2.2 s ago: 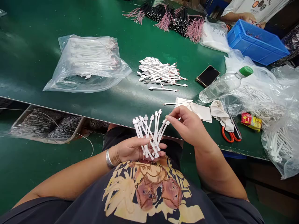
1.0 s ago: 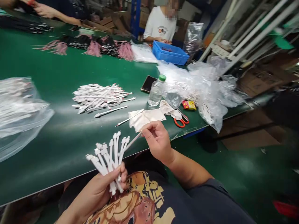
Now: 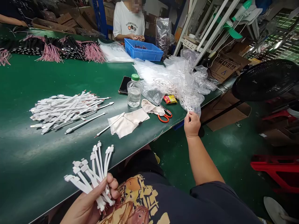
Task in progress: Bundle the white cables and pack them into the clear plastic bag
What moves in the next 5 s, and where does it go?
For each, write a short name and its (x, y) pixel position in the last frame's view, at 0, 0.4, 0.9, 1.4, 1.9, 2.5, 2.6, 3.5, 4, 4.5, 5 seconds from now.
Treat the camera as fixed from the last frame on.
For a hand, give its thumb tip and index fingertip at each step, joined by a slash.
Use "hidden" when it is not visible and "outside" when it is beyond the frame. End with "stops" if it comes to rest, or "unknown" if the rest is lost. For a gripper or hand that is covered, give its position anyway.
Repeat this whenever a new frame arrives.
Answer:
bunch of white cables: (96, 176) (96, 175) (94, 178) (100, 181) (97, 184) (96, 188) (99, 190) (100, 189) (97, 191) (93, 191) (93, 189)
single white cable: (188, 110) (187, 117) hidden hidden hidden hidden hidden hidden hidden hidden hidden
left hand: (113, 180)/(113, 179) (112, 180)/(113, 178) (112, 182)/(114, 178) (103, 178)/(122, 178) (84, 198)/(101, 213) (95, 196)/(107, 202) (95, 196)/(107, 202) (93, 196)/(105, 200) (97, 192)/(108, 199) (96, 190)/(105, 179) (106, 188)/(112, 183)
right hand: (188, 115)/(187, 117) (187, 126)/(186, 127) (188, 110)/(186, 111) (109, 192)/(111, 206) (91, 205)/(87, 212) (95, 212)/(86, 219) (97, 204)/(88, 213) (100, 199)/(94, 201) (101, 194)/(92, 200) (95, 208)/(87, 219) (93, 214)/(80, 210)

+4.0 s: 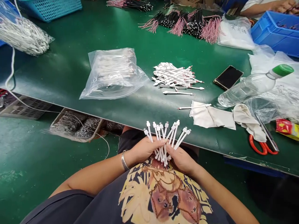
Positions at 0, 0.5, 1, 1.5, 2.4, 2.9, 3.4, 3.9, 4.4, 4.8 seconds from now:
left hand: (167, 142)/(167, 152) (166, 140)/(170, 139) (172, 145)/(172, 145) (172, 148)/(175, 148) (160, 141)/(156, 149) (159, 143)/(158, 149) (158, 142)/(157, 149) (158, 139)/(157, 146) (159, 139)/(157, 145) (163, 142)/(160, 147)
right hand: (166, 145)/(156, 142) (163, 150)/(152, 149) (163, 153)/(152, 141) (166, 157)/(155, 153) (159, 153)/(153, 151) (158, 151)/(153, 153) (158, 150)/(152, 152) (160, 148)/(152, 148) (160, 150)/(152, 146) (159, 151)/(152, 149)

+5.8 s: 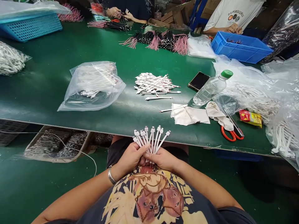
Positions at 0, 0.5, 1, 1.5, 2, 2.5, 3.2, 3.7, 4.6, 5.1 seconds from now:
bunch of white cables: (150, 141) (148, 144) (87, 130) (67, 142) (84, 141) hidden hidden hidden hidden hidden
single white cable: (174, 108) (174, 108) (174, 108) (174, 108) (174, 108) (174, 108) (174, 108) (174, 108) (183, 105) (165, 111)
left hand: (150, 144)/(147, 154) (151, 152)/(153, 148) (98, 128)/(111, 144) (82, 133)/(83, 101) (73, 126)/(21, 107) (58, 106)/(61, 106) (61, 106)/(63, 106) (52, 116)/(26, 107) (184, 104)/(181, 106) (179, 100)/(181, 100)
right hand: (145, 154)/(143, 163) (142, 158)/(142, 167) (115, 168)/(117, 158) (92, 139)/(59, 130) (87, 125)/(58, 125) (100, 96)/(99, 97) (76, 93)/(76, 86) (107, 145)/(96, 138) (192, 130)/(189, 128) (186, 126)/(182, 119)

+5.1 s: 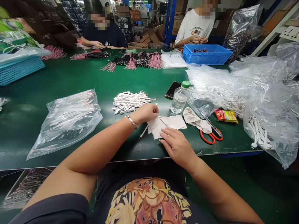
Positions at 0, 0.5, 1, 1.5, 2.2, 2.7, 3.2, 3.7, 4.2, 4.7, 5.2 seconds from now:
single white cable: (146, 128) (146, 124) (142, 120) (128, 113) (139, 110) (147, 112) (144, 111) (141, 108) (142, 107) (146, 109) (149, 111)
white wiping cloth: (167, 125) (168, 125) (159, 127) (158, 128) (148, 127) stops
metal utility knife: (213, 127) (213, 127) (213, 127) (213, 127) (213, 127) (213, 127) (213, 127) (208, 121) (205, 117) (160, 126) (150, 127)
left hand: (156, 115)/(158, 114) (138, 109)/(137, 110) (134, 116)/(137, 111) (126, 109)/(129, 114) (134, 119)/(136, 121) (137, 124)/(139, 126) (140, 124)/(142, 127) (141, 124)/(141, 122) (142, 124)/(143, 124) (142, 125)/(143, 126) (142, 126)/(145, 126)
right hand: (163, 142)/(159, 135) (149, 126)/(147, 120) (147, 125)/(148, 121) (158, 128)/(156, 123) (140, 110)/(138, 106) (144, 111)/(144, 107) (143, 112)/(143, 108) (204, 116)/(202, 118) (210, 119)/(206, 114) (159, 131)/(156, 121) (148, 129)/(144, 122)

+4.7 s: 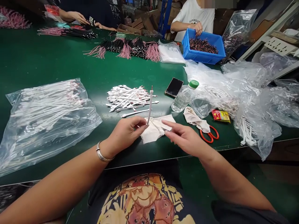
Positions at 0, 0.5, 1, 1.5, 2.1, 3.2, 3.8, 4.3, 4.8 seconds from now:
single white cable: (150, 108) (153, 110) (154, 110) (153, 108) (151, 108) (158, 132) (156, 136) (148, 137) (143, 146)
metal utility knife: (166, 128) (156, 128) (155, 128) (155, 127) (163, 126) (198, 134) stops
left hand: (147, 126)/(147, 127) (148, 127)/(150, 127) (148, 127)/(148, 127) (148, 126)/(147, 128) (148, 127)/(147, 130) (145, 149)/(144, 147) (139, 144)/(140, 152) (133, 145)/(136, 147) (129, 155)/(131, 158)
right hand: (167, 134)/(162, 121) (155, 131)/(148, 122) (155, 131)/(147, 124) (154, 130)/(147, 124) (163, 129)/(157, 122) (163, 127)/(160, 118) (162, 127)/(159, 122) (157, 131)/(156, 128) (150, 138)/(150, 135)

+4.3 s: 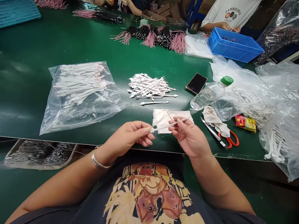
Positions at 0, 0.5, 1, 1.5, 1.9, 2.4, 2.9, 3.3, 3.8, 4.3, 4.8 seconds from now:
single white cable: (167, 126) (161, 132) (110, 131) (83, 138) (70, 154) (67, 135) hidden hidden hidden hidden hidden
clear plastic bag of white cables: (80, 95) (80, 95) (80, 95) (80, 95) (82, 99) (78, 97) (74, 96) (77, 94) stops
left hand: (152, 129)/(153, 132) (148, 138)/(148, 142) (90, 140)/(96, 140) (53, 152)/(55, 143) (51, 125)/(55, 122) (29, 111)/(36, 116) (31, 124)/(22, 122) (118, 162)/(118, 154) (122, 166)/(117, 171) (124, 169)/(121, 176) (130, 170)/(125, 178)
right hand: (178, 121)/(176, 118) (168, 127)/(168, 124) (143, 138)/(141, 136) (91, 141)/(82, 139) (75, 162)/(67, 161) (71, 140)/(69, 137) (72, 116)/(70, 113) (160, 164)/(158, 160) (168, 170)/(168, 172) (166, 168)/(168, 169) unknown

